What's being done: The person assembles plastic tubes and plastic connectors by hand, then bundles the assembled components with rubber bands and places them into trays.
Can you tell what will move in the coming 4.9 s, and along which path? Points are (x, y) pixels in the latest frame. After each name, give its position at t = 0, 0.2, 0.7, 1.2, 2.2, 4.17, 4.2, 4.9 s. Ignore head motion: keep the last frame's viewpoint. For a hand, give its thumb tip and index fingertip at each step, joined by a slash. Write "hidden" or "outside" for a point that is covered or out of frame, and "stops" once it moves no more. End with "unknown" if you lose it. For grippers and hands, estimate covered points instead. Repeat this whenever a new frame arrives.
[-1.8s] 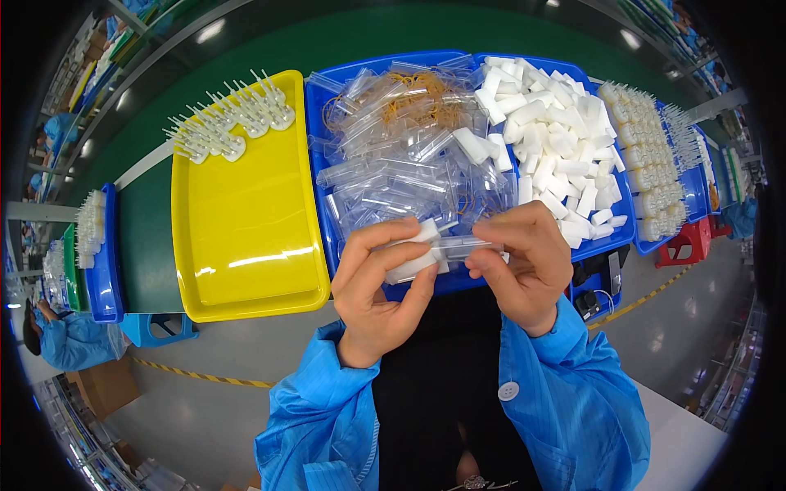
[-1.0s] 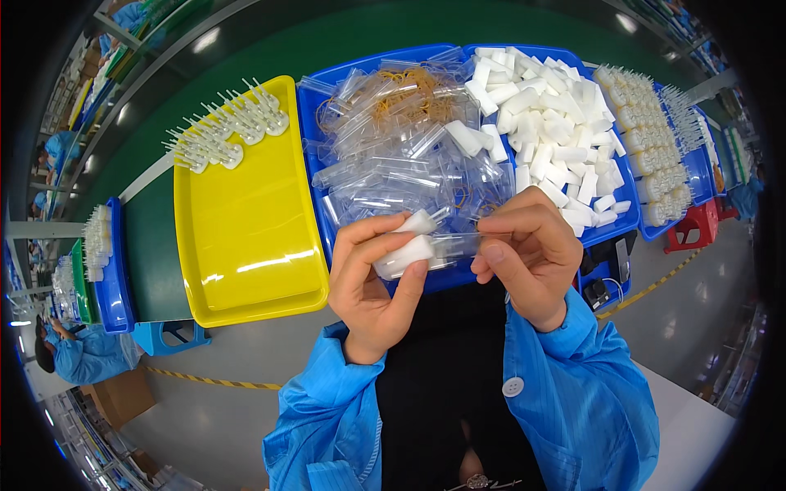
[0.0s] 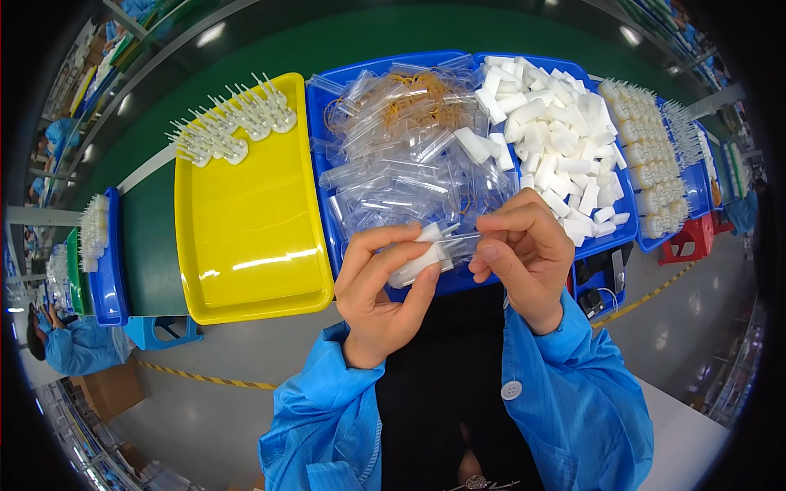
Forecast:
white segmented connector assembly: (418, 255) (420, 259) (429, 252) (434, 249) (369, 225) (405, 255) (405, 255) (399, 254)
clear plastic tube: (462, 245) (464, 250) (461, 231) (458, 211) hidden hidden hidden hidden
clear plastic tube: hidden hidden hidden hidden (425, 229) (478, 233) stops
left hand: (433, 263)/(424, 245) (434, 269)/(426, 251) (439, 274)/(415, 227) (454, 266)/(399, 223) (376, 250)/(342, 204) (424, 274)/(411, 249) stops
right hand: (481, 247)/(482, 225) (477, 250)/(477, 229) (473, 243)/(500, 185) (438, 274)/(472, 168) (443, 247)/(447, 229) (505, 221)/(496, 216) (507, 218)/(497, 215) (505, 208)/(486, 212)

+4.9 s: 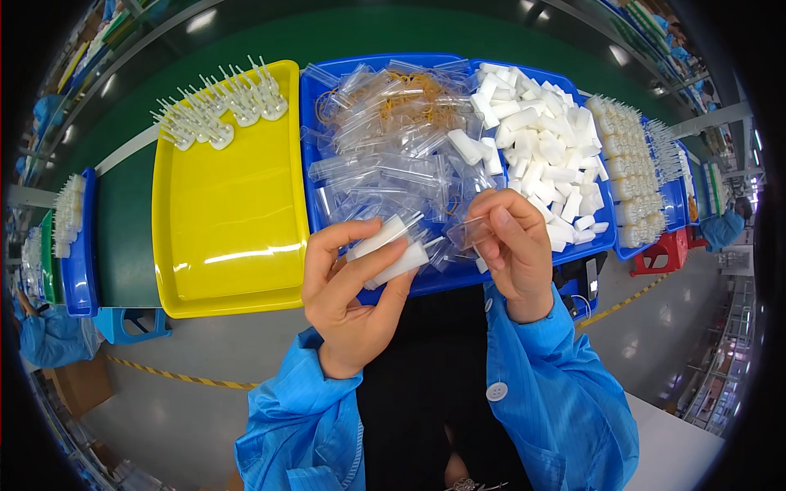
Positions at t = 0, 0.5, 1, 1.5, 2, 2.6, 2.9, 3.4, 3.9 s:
white segmented connector assembly: (389, 250) (394, 253) (395, 253) (400, 254) (426, 244) (412, 232) (349, 231) (349, 258) (324, 259)
clear plastic tube: (469, 233) (453, 247) (453, 251) (453, 249) (457, 216) (418, 229) hidden hidden hidden
tan rubber band: hidden hidden hidden hidden hidden hidden hidden (337, 108) (330, 73)
left hand: (410, 272)/(403, 245) (413, 268)/(409, 243) (412, 266)/(410, 242) (416, 272)/(416, 248) (433, 260)/(422, 227) (432, 250)/(359, 236) (370, 250)/(337, 228) (364, 277)/(339, 253) (325, 278)/(298, 240)
right hand: (497, 209)/(477, 213) (481, 227)/(473, 226) (478, 238)/(473, 233) (478, 239)/(474, 231) (434, 254)/(474, 183) (386, 264)/(435, 192) (421, 296)/(417, 172) (343, 84)/(336, 80) (340, 65)/(350, 63)

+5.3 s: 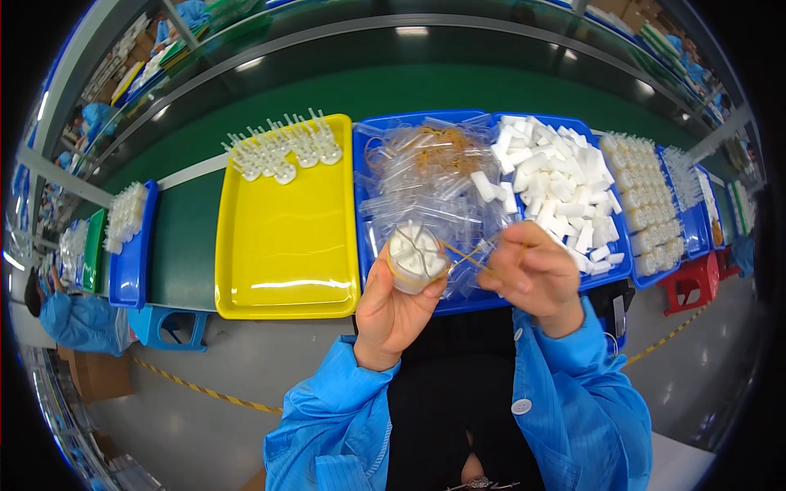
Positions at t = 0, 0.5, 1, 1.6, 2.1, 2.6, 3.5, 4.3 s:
white segmented connector assembly: (415, 258) (447, 269) (492, 277) (705, 267) (677, 254) (668, 252) (674, 252) (682, 259)
tan rubber band: (462, 255) (424, 275) (468, 261) hidden hidden hidden hidden hidden
left hand: (365, 258)/(402, 225) (423, 291)/(414, 253) (425, 237)/(495, 258) (435, 277)/(464, 273) (445, 278)/(463, 281) (453, 282)/(467, 288) (450, 296)/(453, 293) unknown
right hand: (535, 248)/(501, 241) (463, 303)/(457, 238) (472, 300)/(487, 252) (700, 259)/(714, 262) (668, 254)/(680, 245) (660, 259)/(680, 248) (649, 266)/(667, 255) (680, 258)/(689, 258)

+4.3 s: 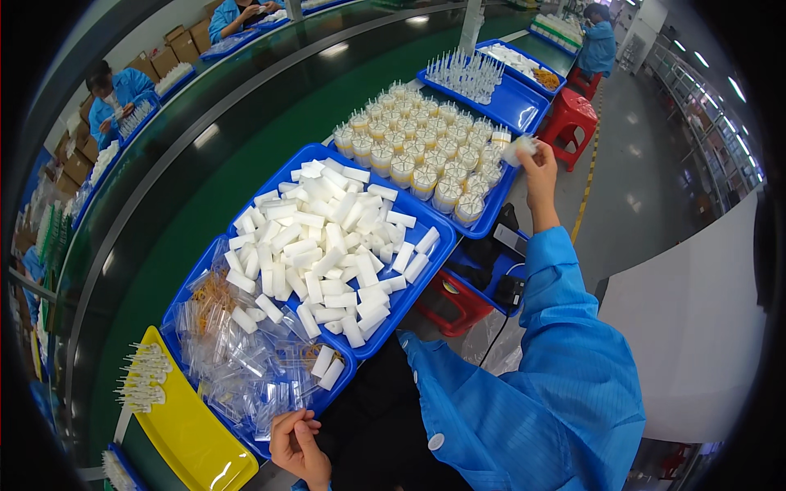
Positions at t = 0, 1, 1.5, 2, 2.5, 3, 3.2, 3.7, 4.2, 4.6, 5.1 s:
white segmented connector assembly: (519, 150) (317, 408) (312, 415) (297, 425) (294, 428) (294, 429) (297, 428) (287, 429) (293, 432) (293, 429) (292, 424)
blue tray of bundled assemblies: (426, 155) (426, 155) (426, 155) (426, 155) (426, 155) (423, 150) (421, 147) (420, 148) (414, 134) (349, 118) (278, 119)
right hand: (517, 151)/(529, 138) (514, 144)/(528, 119) (508, 164)/(523, 138) (486, 190)/(496, 168) (485, 211)/(512, 191) (485, 206)/(489, 200) (485, 203)/(489, 196) (486, 203)/(485, 198) (480, 186)/(478, 184) (419, 143)/(416, 142) (350, 117)/(351, 116)

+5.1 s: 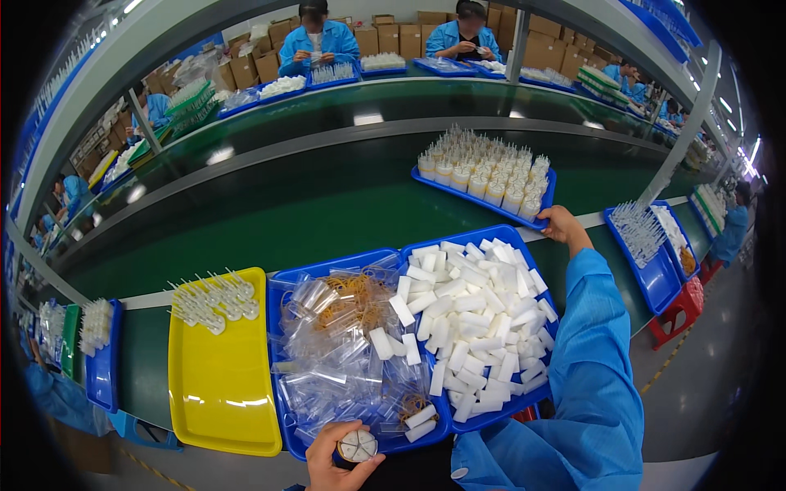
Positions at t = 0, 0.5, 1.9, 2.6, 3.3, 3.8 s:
white segmented connector assembly: (357, 447) (350, 444) (285, 460) (266, 462) (279, 480) outside
blue tray of bundled assemblies: (484, 177) (501, 166) (571, 174) stops
blue plastic tray: hidden hidden outside outside hidden (611, 305)
left hand: (378, 454)/(358, 425) (371, 453)/(349, 422) (324, 458)/(283, 430) (303, 459)/(270, 433) (312, 482)/(275, 438) outside/(338, 447)
right hand: (537, 213)/(538, 214) (568, 196)/(568, 195) (546, 149)/(546, 147) outside unknown

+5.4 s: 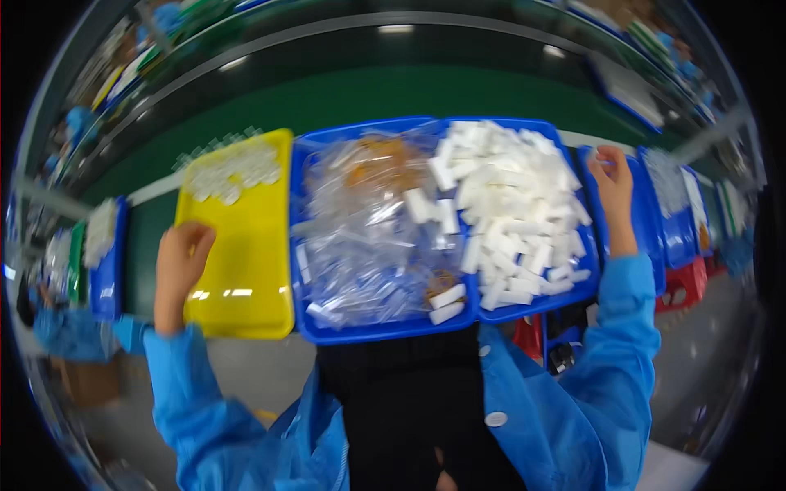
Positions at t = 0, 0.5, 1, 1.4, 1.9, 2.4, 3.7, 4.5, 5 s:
white pronged plastic connector: hidden (239, 174) (220, 181) (383, 271) (406, 271) (411, 276) (429, 290) (417, 286) (419, 281)
white foam wedge: hidden (555, 175) (557, 258) (452, 293) (427, 279) (413, 288) (433, 305) (423, 301) (427, 291)
white foam wedge: hidden hidden hidden hidden hidden hidden (481, 270) (434, 278) (426, 275)
left hand: (219, 240)/(215, 237) (247, 190)/(238, 187) (223, 188)/(222, 189) (361, 295)/(359, 287) (395, 295)/(394, 282) (393, 300)/(389, 281) (404, 301)/(403, 290) (400, 298)/(397, 288) (403, 305)/(400, 280)
right hand: (588, 164)/(597, 149) (556, 177)/(555, 165) (559, 260)/(577, 259) (459, 297)/(481, 288) (435, 292)/(439, 280) (434, 289)/(448, 264) (494, 272)/(495, 249) (450, 283)/(457, 261) (436, 297)/(433, 287)

